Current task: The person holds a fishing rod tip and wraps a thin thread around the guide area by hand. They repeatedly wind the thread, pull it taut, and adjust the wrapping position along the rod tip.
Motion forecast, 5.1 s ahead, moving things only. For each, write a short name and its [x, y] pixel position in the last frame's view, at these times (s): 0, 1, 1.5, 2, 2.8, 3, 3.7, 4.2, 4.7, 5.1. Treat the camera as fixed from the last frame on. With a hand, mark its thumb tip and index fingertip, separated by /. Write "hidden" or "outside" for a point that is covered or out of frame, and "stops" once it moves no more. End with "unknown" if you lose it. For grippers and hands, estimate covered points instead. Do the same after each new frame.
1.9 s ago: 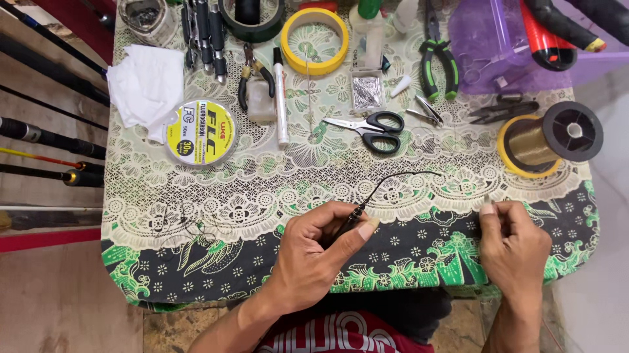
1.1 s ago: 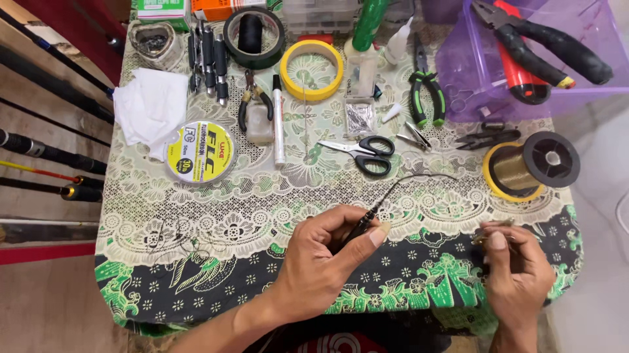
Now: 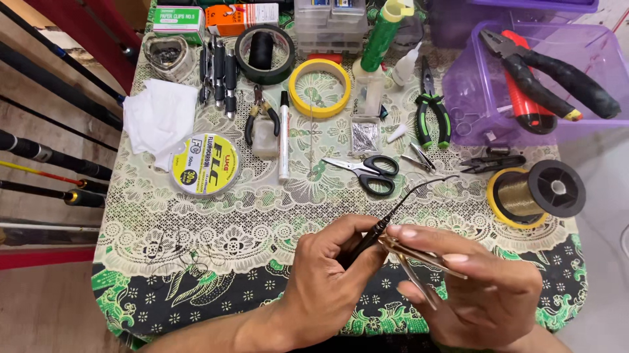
black fishing rod tip with thin cord: [377, 228] [370, 225] [369, 222] [371, 222] [361, 218] [360, 216] [356, 218] [358, 218] [370, 225] [372, 228]
metal nail clipper: [417, 261] [403, 255] [403, 251] [404, 250] [445, 208] [432, 206] [389, 200] [358, 195] [364, 193] [364, 193]
left hand: [385, 245]/[387, 237] [376, 240]/[380, 230] [374, 237]/[379, 227] [374, 238]/[379, 228] [378, 231]/[378, 230] [378, 230]/[376, 228] [373, 230]/[372, 230] [376, 230]/[374, 231] [390, 242]/[388, 242] [397, 261]/[378, 239]
right hand: [413, 294]/[461, 261] [395, 279]/[429, 249] [398, 274]/[425, 247] [401, 271]/[428, 245] [434, 218]/[444, 200] [418, 218]/[431, 222] [370, 214]/[371, 205] [372, 196]/[370, 189] [413, 262]/[396, 246] [419, 253]/[414, 255]

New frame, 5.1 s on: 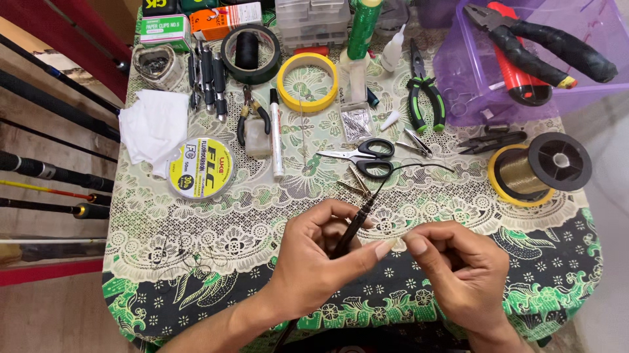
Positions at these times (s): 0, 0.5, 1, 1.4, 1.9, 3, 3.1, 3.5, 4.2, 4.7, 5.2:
black fishing rod tip with thin cord: [360, 217] [371, 217] [369, 230] [369, 233] [370, 237] [374, 240] [374, 241] [374, 242] [306, 228] [272, 237] [270, 239]
left hand: [386, 248]/[368, 228] [382, 245]/[357, 243] [375, 260]/[348, 252] [366, 261]/[353, 259] [368, 265]/[357, 241] [366, 263]/[363, 247] [367, 263]/[364, 247] [366, 265]/[364, 246] [310, 256]/[298, 238] [281, 267]/[266, 245] [280, 268]/[264, 246]
right hand: [412, 239]/[408, 241] [440, 239]/[436, 242] [435, 245]/[432, 249] [434, 249]/[430, 251] [428, 252]/[425, 252] [386, 237]/[390, 200] [388, 235]/[396, 192] [387, 237]/[393, 193] [465, 291]/[458, 271] [498, 256]/[497, 248] [450, 228]/[455, 220]

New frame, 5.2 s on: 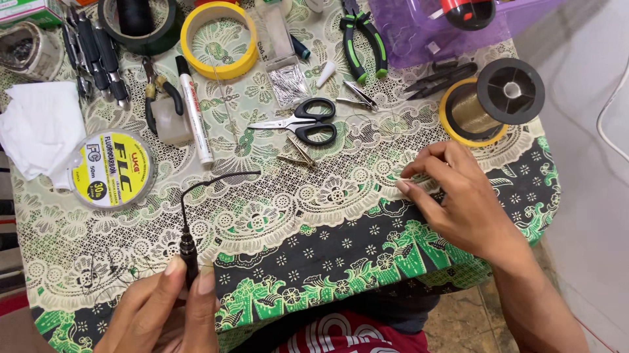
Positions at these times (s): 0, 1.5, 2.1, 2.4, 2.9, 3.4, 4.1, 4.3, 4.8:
black fishing rod tip with thin cord: [188, 247] [175, 265] [113, 297] [102, 303] [86, 313] [101, 303] [219, 257] [233, 256] [249, 250]
left hand: [208, 275]/[178, 258] [192, 289]/[154, 281] [141, 319]/[91, 317] [128, 321]/[75, 326] [118, 330]/[59, 339] [131, 324]/[81, 321] [227, 281]/[200, 273] [239, 282]/[213, 270] [252, 275]/[233, 264]
right hand: [400, 187]/[405, 177] [265, 207]/[259, 189] [226, 216]/[228, 208] [235, 211]/[244, 212] [184, 226]/[201, 217] [263, 230]/[267, 221] [420, 185]/[416, 165] [421, 183]/[390, 131] [412, 212]/[396, 180]

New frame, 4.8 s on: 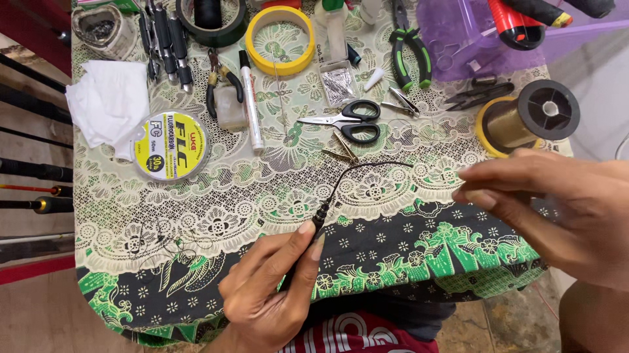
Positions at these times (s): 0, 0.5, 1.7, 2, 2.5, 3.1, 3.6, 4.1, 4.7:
black fishing rod tip with thin cord: [319, 217] [328, 213] [340, 209] [340, 213] [335, 212] [335, 209] [339, 220] stops
left hand: [317, 241]/[307, 227] [324, 239]/[316, 223] [333, 235]/[326, 218] [348, 251]/[325, 222] [342, 259]/[323, 221] [327, 239]/[320, 220] [330, 246]/[332, 226] stops
right hand: [474, 196]/[460, 167] [422, 212]/[424, 207] [352, 201]/[346, 196] [330, 230]/[329, 233] [340, 249]/[344, 248] [359, 223]/[367, 211] [345, 197]/[358, 210] [349, 187]/[367, 208] [332, 176]/[360, 196]

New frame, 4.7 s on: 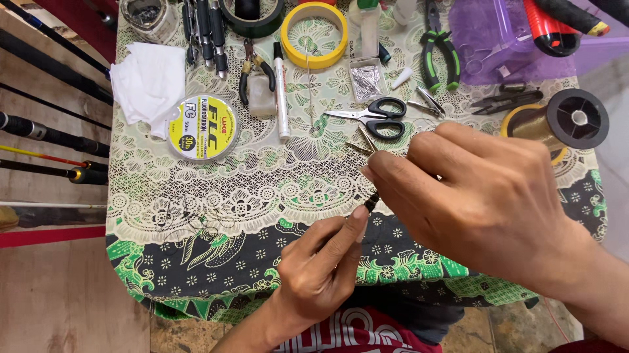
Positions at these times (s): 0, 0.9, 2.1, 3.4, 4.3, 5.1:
black fishing rod tip with thin cord: [371, 203] [350, 191] [345, 194] [335, 198] [344, 204] [350, 205]
left hand: [357, 231]/[359, 210] [342, 218]/[338, 200] [331, 231]/[334, 201] [325, 229]/[329, 198] [339, 230]/[333, 225] [352, 238]/[337, 221]
right hand: [370, 158]/[395, 179] [426, 235]/[451, 248] [369, 234]/[347, 214] [401, 220]/[392, 222] [401, 222]/[384, 213] [394, 226]/[376, 210]

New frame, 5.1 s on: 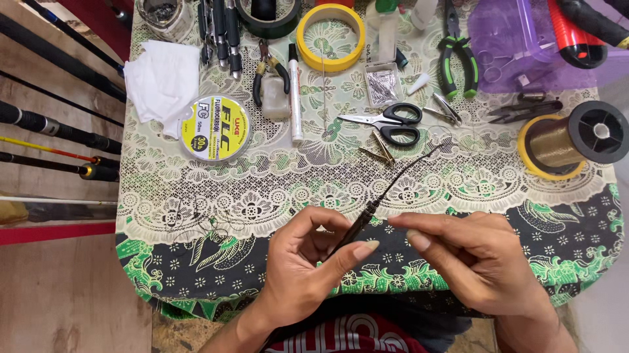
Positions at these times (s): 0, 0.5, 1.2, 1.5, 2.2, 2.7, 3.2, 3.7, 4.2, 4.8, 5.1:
black fishing rod tip with thin cord: [366, 216] [377, 220] [382, 224] [377, 220] [377, 226] [377, 226] [373, 219] [380, 223] [381, 227] [387, 220] [376, 221]
left hand: [367, 250]/[352, 231] [376, 250]/[366, 234] [376, 249]/[376, 234] [370, 247]/[371, 238] [352, 221]/[386, 254] [357, 219]/[385, 258] [365, 239]/[374, 240] [372, 240]/[388, 248] [375, 248]/[384, 245] [383, 238]/[395, 248] [375, 241]/[387, 250]
right hand: [411, 239]/[392, 221] [409, 239]/[393, 205] [410, 238]/[395, 202] [412, 238]/[396, 205] [413, 243]/[445, 268] [410, 246]/[404, 200] [414, 243]/[402, 195] [412, 240]/[400, 198] [411, 240]/[398, 205] [409, 244]/[392, 202] [420, 237]/[414, 216]

